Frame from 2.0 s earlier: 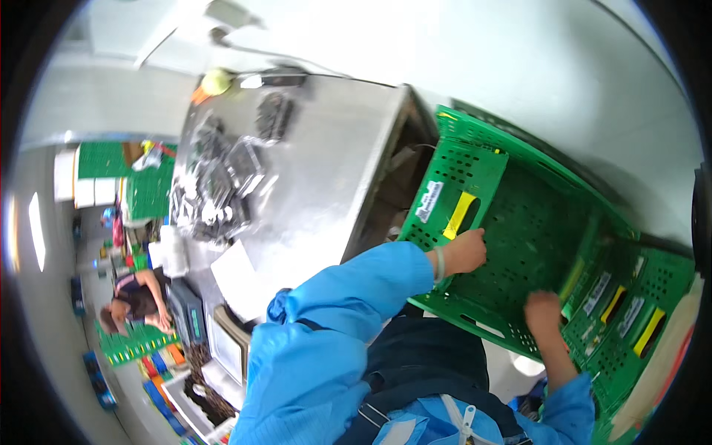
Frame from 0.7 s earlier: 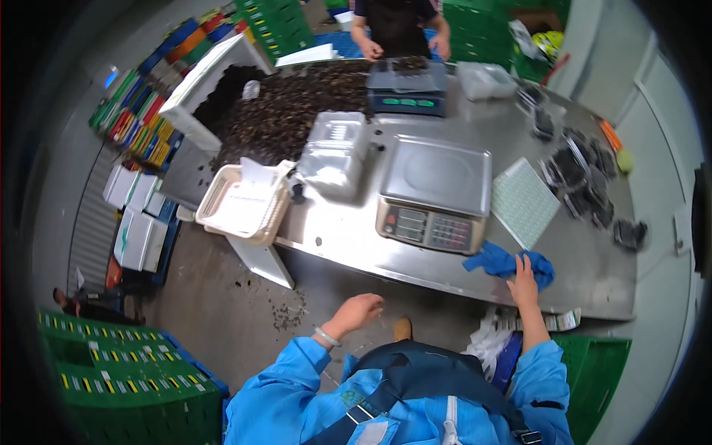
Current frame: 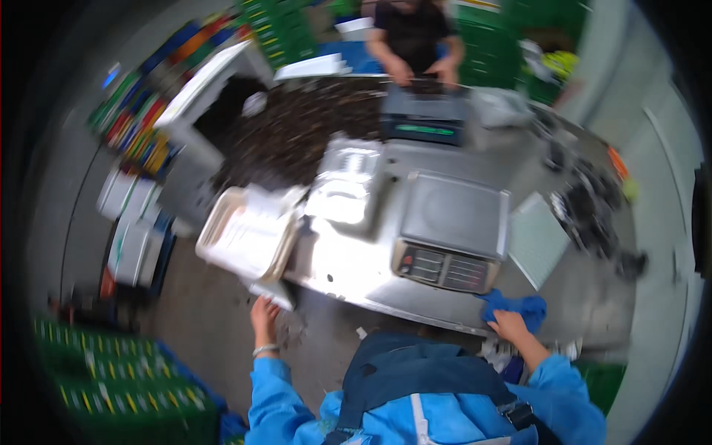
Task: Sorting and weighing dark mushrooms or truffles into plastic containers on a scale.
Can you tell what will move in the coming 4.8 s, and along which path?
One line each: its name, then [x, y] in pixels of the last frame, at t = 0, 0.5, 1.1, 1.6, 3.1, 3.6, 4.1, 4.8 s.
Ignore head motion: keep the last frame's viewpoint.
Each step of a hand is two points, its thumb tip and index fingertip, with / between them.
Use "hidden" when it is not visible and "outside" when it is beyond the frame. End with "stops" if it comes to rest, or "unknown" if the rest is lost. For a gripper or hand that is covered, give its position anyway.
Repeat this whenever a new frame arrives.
cream plastic baskets with papers: [249, 234] [251, 237] [274, 199] [481, 279] [657, 223] [640, 217] [635, 208] [632, 200]
left hand: [260, 296]/[265, 293] [261, 274]/[262, 269] [294, 265]/[294, 256] [410, 305]/[415, 297] [438, 281]/[441, 281] [460, 286]/[458, 286] [482, 284]/[481, 285] [467, 308]/[466, 310]
right hand: [488, 325]/[496, 318] [470, 313]/[479, 304] [355, 290]/[372, 260] [462, 342]/[464, 328] [653, 262]/[648, 260] [635, 249]/[630, 250] [634, 242]/[629, 244] [567, 245]/[567, 246]

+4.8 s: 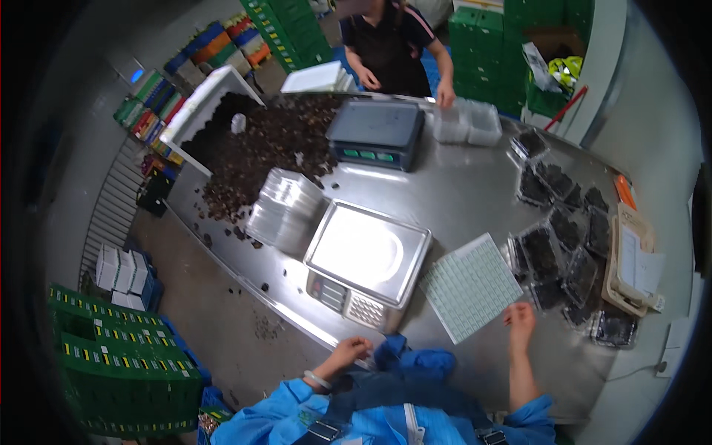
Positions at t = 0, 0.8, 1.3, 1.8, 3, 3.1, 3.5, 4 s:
stack of clear clamshell containers: [286, 211] [290, 213] [274, 236] [279, 255] [221, 236] [218, 237] [212, 225] [212, 225]
clear plastic clamshell container: hidden hidden hidden hidden [215, 236] [212, 236] [257, 173] hidden
left hand: [368, 345]/[370, 346] [277, 267]/[287, 268] [261, 279]/[281, 279] [271, 281]/[284, 275] [205, 248]/[208, 246] [200, 246]/[202, 245] [188, 219]/[188, 216] [252, 176]/[251, 163]
right hand: [512, 305]/[512, 306] [311, 217]/[311, 215] [284, 268]/[279, 258] [275, 297]/[273, 292] [217, 254]/[219, 253] [209, 253]/[210, 251] [228, 216]/[224, 209] unknown

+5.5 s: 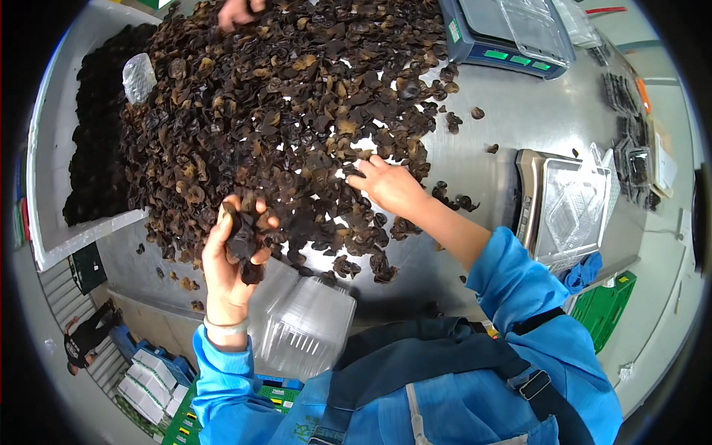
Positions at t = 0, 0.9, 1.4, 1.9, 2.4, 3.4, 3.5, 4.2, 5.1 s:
sheet of green labels: [606, 178] [606, 178] [606, 178] [606, 178] [603, 193] [633, 225] [628, 232] [251, 332] [271, 343]
handful of dark mushrooms: [245, 236] [323, 196] [524, 231] [567, 218] [561, 219] stops
left hand: [227, 215]/[232, 198] [320, 213]/[324, 176] [516, 247]/[527, 214] [548, 218]/[560, 188] [519, 237]/[522, 211] [488, 262]/[482, 248] [541, 295]/[535, 271] [276, 376]/[256, 366] [376, 272]/[367, 249]
right hand: [370, 190]/[357, 180] [334, 221]/[339, 178] [516, 251]/[547, 220] [569, 246]/[586, 222] [599, 211]/[602, 208] [630, 265]/[636, 257] [613, 288]/[618, 280] [453, 330]/[436, 329] [393, 235]/[385, 233]

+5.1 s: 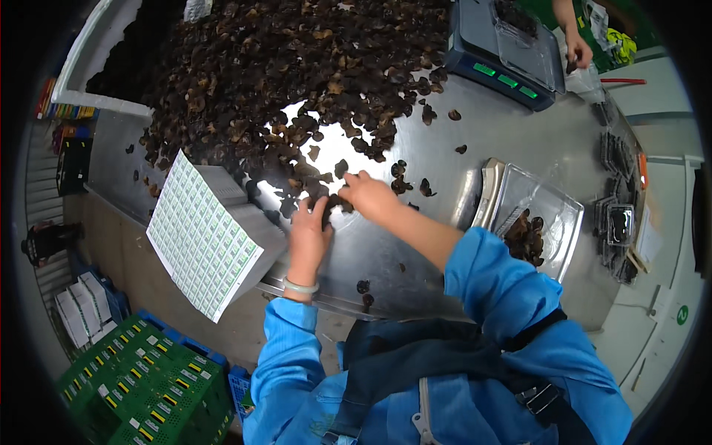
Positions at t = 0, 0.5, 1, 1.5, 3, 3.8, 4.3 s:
clear plastic clamshell container: [532, 228] [532, 228] [532, 228] [532, 228] [532, 228] [508, 216] [527, 228]
handful of dark mushrooms: [524, 238] [524, 238] [524, 238] [524, 238] [524, 238] [509, 216] [527, 227]
left hand: [326, 226]/[325, 198] [362, 230]/[357, 215] [513, 252]/[532, 220] [380, 237]/[378, 220] [520, 225]/[532, 211] [479, 221]/[469, 201] [466, 246]/[463, 214]
right hand: [355, 200]/[348, 197] [480, 247]/[481, 228] [528, 271]/[549, 251] [554, 285]/[566, 275] [548, 278]/[548, 272] [530, 254]/[525, 249] [541, 272]/[546, 263]

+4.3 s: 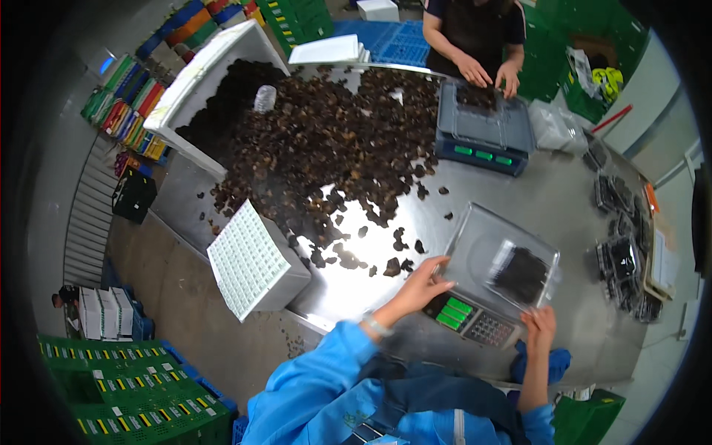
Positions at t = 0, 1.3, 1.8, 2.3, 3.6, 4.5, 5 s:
stack of clear clamshell containers: [278, 270] [278, 270] [278, 270] [278, 270] [278, 270] [267, 255] [257, 252]
clear plastic clamshell container: [520, 276] [601, 326] stops
sheet of green labels: [246, 259] [313, 246] [577, 300] [521, 319] [671, 266] stops
handful of dark mushrooms: [520, 276] [601, 326] stops
left hand: [449, 284]/[447, 260] [321, 274]/[328, 268] [498, 352]/[499, 360] [478, 303]/[487, 298] [502, 331]/[503, 335] [276, 289]/[271, 285] [275, 289]/[277, 282]
right hand: [536, 313]/[541, 306] [429, 342]/[428, 328] [543, 359]/[548, 349] [535, 362]/[542, 351] [657, 295]/[655, 294] [406, 335]/[401, 332] [291, 304]/[279, 289]

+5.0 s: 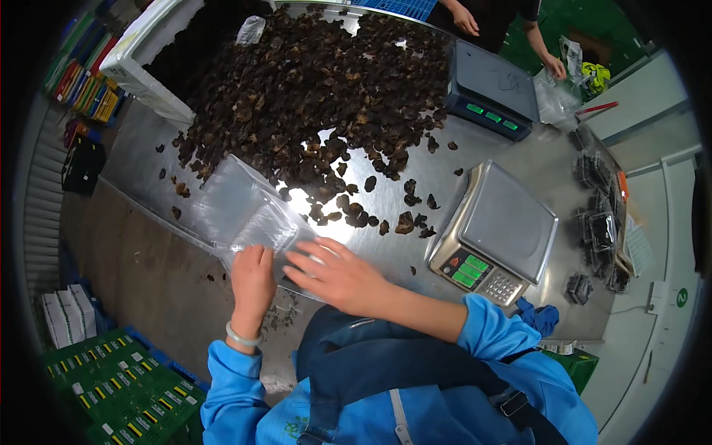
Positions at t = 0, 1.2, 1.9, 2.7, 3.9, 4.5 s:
stack of clear clamshell containers: [250, 217] [230, 234] [221, 216] stops
clear plastic clamshell container: [258, 225] [513, 217] stops
handful of dark mushrooms: hidden hidden [352, 201] [363, 196] [465, 205] [509, 218]
left hand: [272, 264]/[275, 254] [222, 276]/[223, 267] [326, 209]/[323, 170] [339, 193]/[366, 169] [450, 223]/[466, 183] [501, 216]/[509, 207]
right hand: [312, 283]/[295, 266] [260, 172]/[245, 151] [376, 228]/[377, 199] [376, 227]/[380, 188] [455, 220]/[473, 191] [501, 230]/[506, 218]

